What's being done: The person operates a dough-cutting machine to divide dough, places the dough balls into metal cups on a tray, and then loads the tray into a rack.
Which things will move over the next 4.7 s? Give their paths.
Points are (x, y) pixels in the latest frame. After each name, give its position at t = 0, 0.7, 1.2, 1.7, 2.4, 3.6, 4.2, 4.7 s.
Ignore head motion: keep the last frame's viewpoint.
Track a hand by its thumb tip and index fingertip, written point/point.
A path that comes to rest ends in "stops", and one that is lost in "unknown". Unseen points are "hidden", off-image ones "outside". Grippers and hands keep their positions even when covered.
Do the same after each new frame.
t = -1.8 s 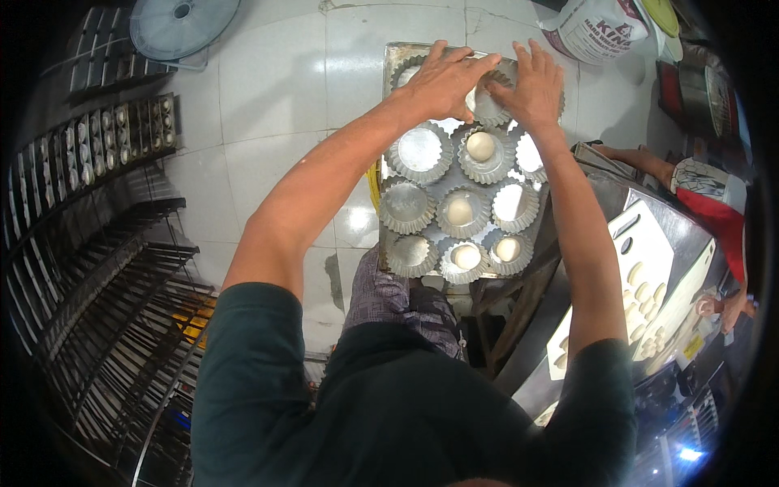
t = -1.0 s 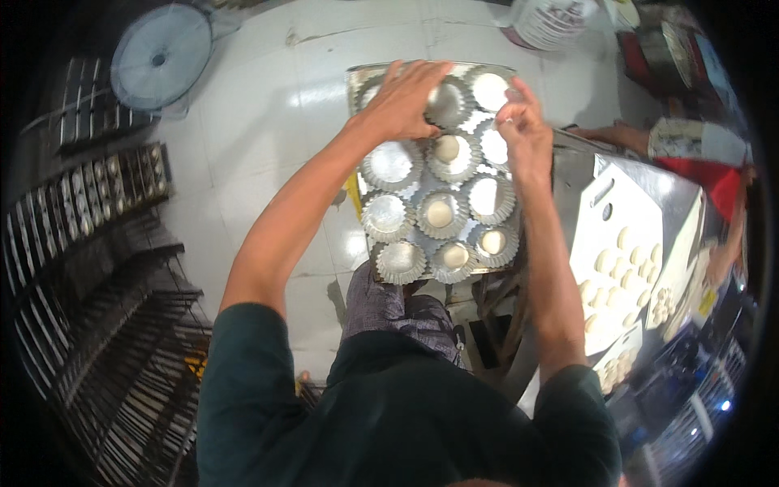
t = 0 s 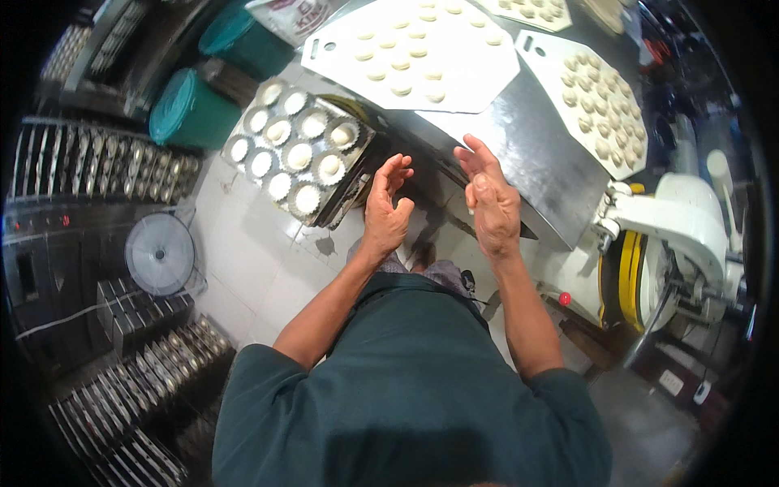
round dough ball: (436, 95) (436, 95) (436, 95) (436, 95) (432, 93) (560, 172) (570, 190) hidden
left hand: (402, 204)/(397, 156) (398, 202)/(405, 174) (390, 168)/(391, 149) (424, 149)/(419, 150) (414, 89)/(407, 73) (502, 148)/(506, 135) (531, 147)/(534, 142) (552, 143)/(554, 138)
right hand: (474, 182)/(465, 204) (504, 304)/(522, 303) (545, 261)/(543, 261) (560, 257)/(545, 240) (443, 92)/(455, 90) (545, 175)/(550, 171) (561, 186)/(564, 187) (565, 165)/(567, 167)

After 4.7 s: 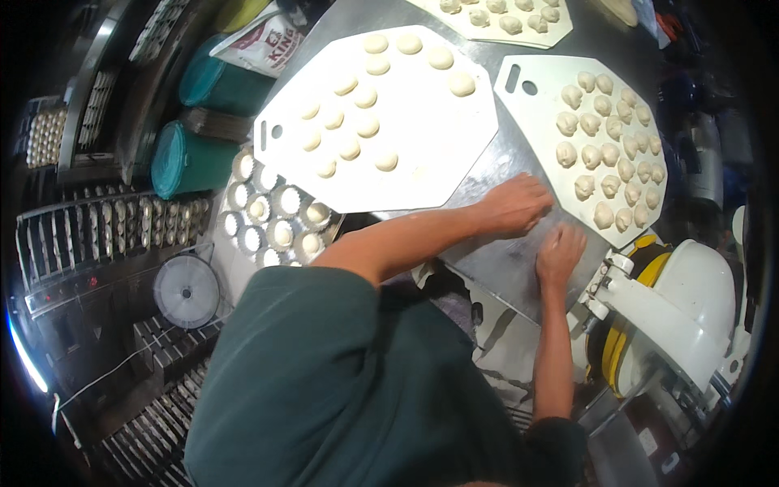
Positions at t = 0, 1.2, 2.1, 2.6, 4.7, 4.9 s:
round dough ball: hidden (553, 271) (551, 258) (530, 248) hidden hidden
round dough ball: (310, 108) (310, 108) (310, 108) (310, 108) (289, 120) (249, 190)
round dough ball: (333, 118) (333, 118) (333, 118) (333, 118) (335, 112) (292, 117)
left hand: (537, 217)/(540, 210) (506, 225)/(511, 218) (504, 224)/(516, 215) (505, 240)/(533, 201) (292, 127)/(289, 120) (250, 192)/(253, 186)
right hand: (553, 236)/(555, 237) (544, 259)/(546, 258) (543, 253)/(548, 251) (541, 213)/(547, 214) (345, 100)/(352, 88) (304, 109)/(312, 92)

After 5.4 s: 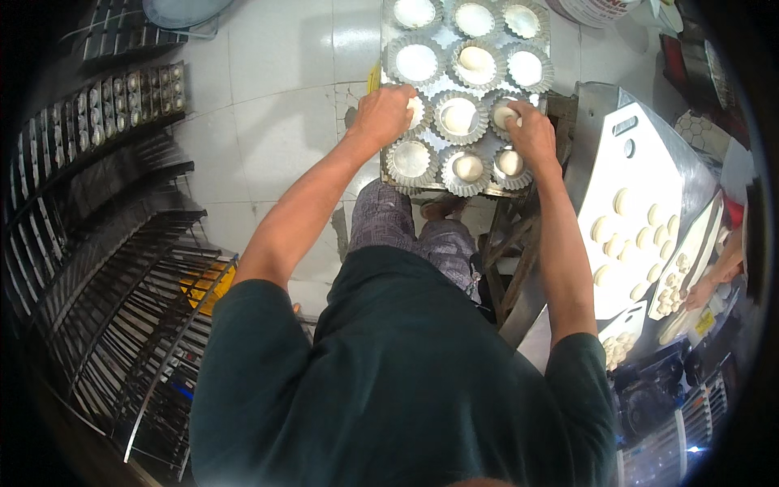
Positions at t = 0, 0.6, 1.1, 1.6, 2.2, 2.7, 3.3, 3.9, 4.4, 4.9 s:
round dough ball: (624, 202) (624, 202) (624, 202) (619, 196) hidden hidden hidden (401, 130) (421, 10) (419, 17)
round dough ball: (641, 238) (641, 238) (641, 238) (638, 229) hidden hidden (543, 245) (526, 117) (534, 62) (537, 22)
round dough ball: (652, 211) (652, 211) (652, 211) (652, 211) (649, 202) (652, 217) (413, 161) stops
round dough ball: (659, 232) (659, 232) (659, 232) (659, 232) (652, 213) (673, 227) (518, 223) (499, 106) (475, 21) (474, 19)
left hand: (408, 113)/(409, 93) (420, 66)/(423, 49) (411, 64)/(419, 47) (622, 189)/(629, 169) (652, 210)/(642, 181) (645, 222)/(647, 209) (405, 162)/(405, 147) (407, 143)/(400, 120) (416, 13)/(417, 0) (417, 16)/(419, 2)
right hand: (508, 120)/(513, 108) (525, 70)/(528, 57) (508, 90)/(516, 72) (642, 226)/(647, 231) (658, 217)/(657, 218) (671, 233)/(673, 239) (521, 231)/(532, 225) (504, 111)/(519, 105) (476, 19)/(484, 9) (530, 20)/(537, 12)

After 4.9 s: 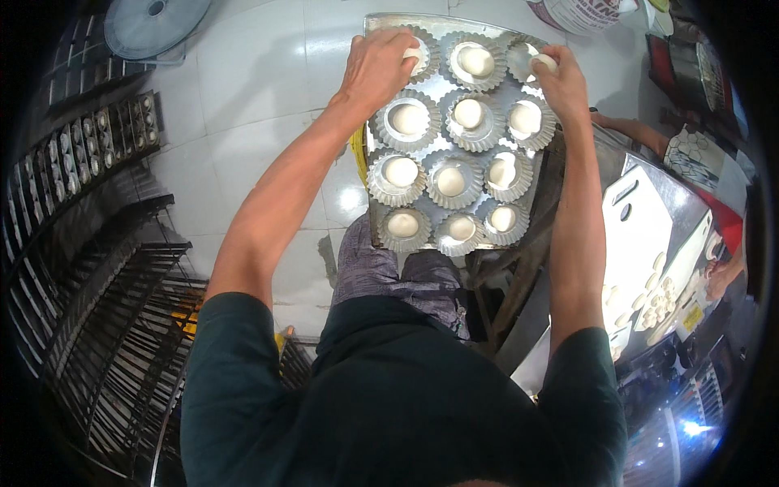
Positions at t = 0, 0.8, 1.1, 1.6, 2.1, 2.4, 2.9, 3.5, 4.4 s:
metal tray of fluted cups: (460, 144) (460, 144) (460, 143) (443, 132) (420, 120) (414, 128) (400, 158) (381, 186) (331, 325)
round dough ball: (544, 65) (526, 63) hidden hidden hidden hidden hidden hidden hidden
left hand: (412, 59)/(415, 41) (358, 187)/(353, 178) (368, 194)/(374, 196) (376, 192)/(376, 188) (380, 211)/(379, 204) (395, 226)/(397, 220) (402, 262)/(395, 244) (401, 282)/(378, 264) (298, 377)/(284, 336)
right hand: (535, 60)/(542, 49) (542, 150)/(561, 139) (534, 200)/(535, 198) (557, 175)/(536, 166) (524, 126)/(504, 116) (518, 108)/(496, 101) (488, 57)/(454, 47) (480, 48)/(436, 33) (537, 46)/(475, 51)

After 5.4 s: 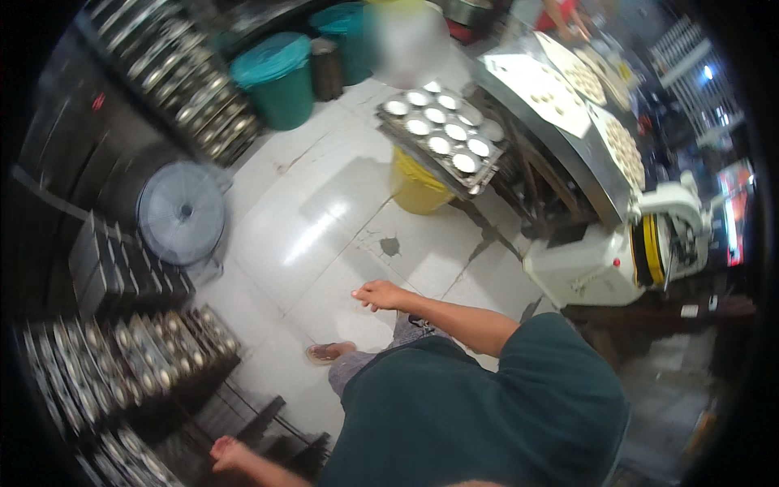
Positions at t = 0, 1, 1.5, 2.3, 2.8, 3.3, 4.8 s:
left hand: (210, 466)/(213, 443) (546, 95)/(536, 79) (570, 86)/(567, 63) (644, 159)/(645, 156) (652, 157)/(652, 156) (649, 160)/(653, 158) (641, 159)/(644, 158)
right hand: (349, 293)/(357, 300) (605, 176)/(603, 175) (611, 107)/(611, 103) (651, 202)/(661, 195) (651, 196)/(661, 191) stops

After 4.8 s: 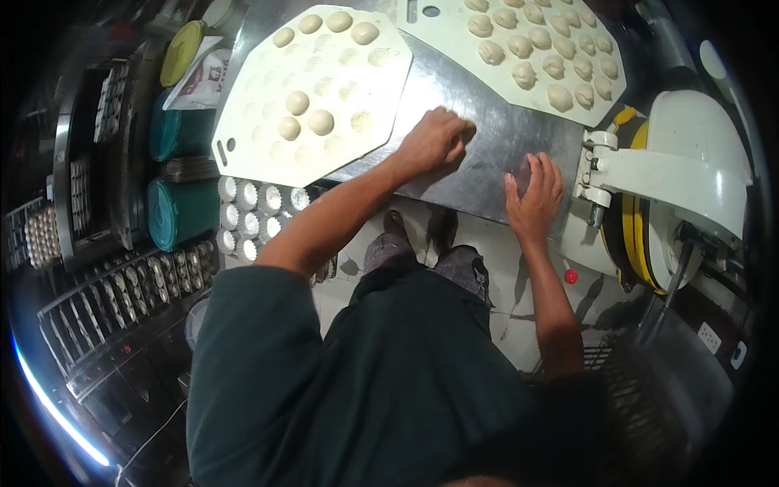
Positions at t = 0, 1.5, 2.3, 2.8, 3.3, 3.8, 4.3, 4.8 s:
round dough ball: hidden hidden (472, 153) (394, 122) (324, 184) (280, 228) (292, 223) (267, 233)
round dough ball: (288, 128) hidden (311, 116) (287, 118) (284, 177) (284, 228) (286, 265) (258, 268)
round dough ball: (297, 102) (297, 102) (297, 102) (297, 102) (300, 100) (286, 262) stops
round dough ball: (320, 122) (320, 122) (320, 122) (320, 122) (323, 122) (281, 236) stops
left hand: (457, 142)/(466, 134) (501, 131)/(500, 105) (318, 113)/(304, 101) (298, 112)/(302, 107) (303, 102)/(303, 99) (291, 264)/(284, 258) (293, 265)/(285, 257) (260, 268)/(254, 261)
right hand: (510, 180)/(530, 158) (506, 178)/(530, 156) (474, 152)/(480, 133) (381, 105)/(386, 105) (329, 123)/(340, 112) (288, 233)/(284, 223) (295, 228)/(295, 218) (278, 230)/(269, 229)

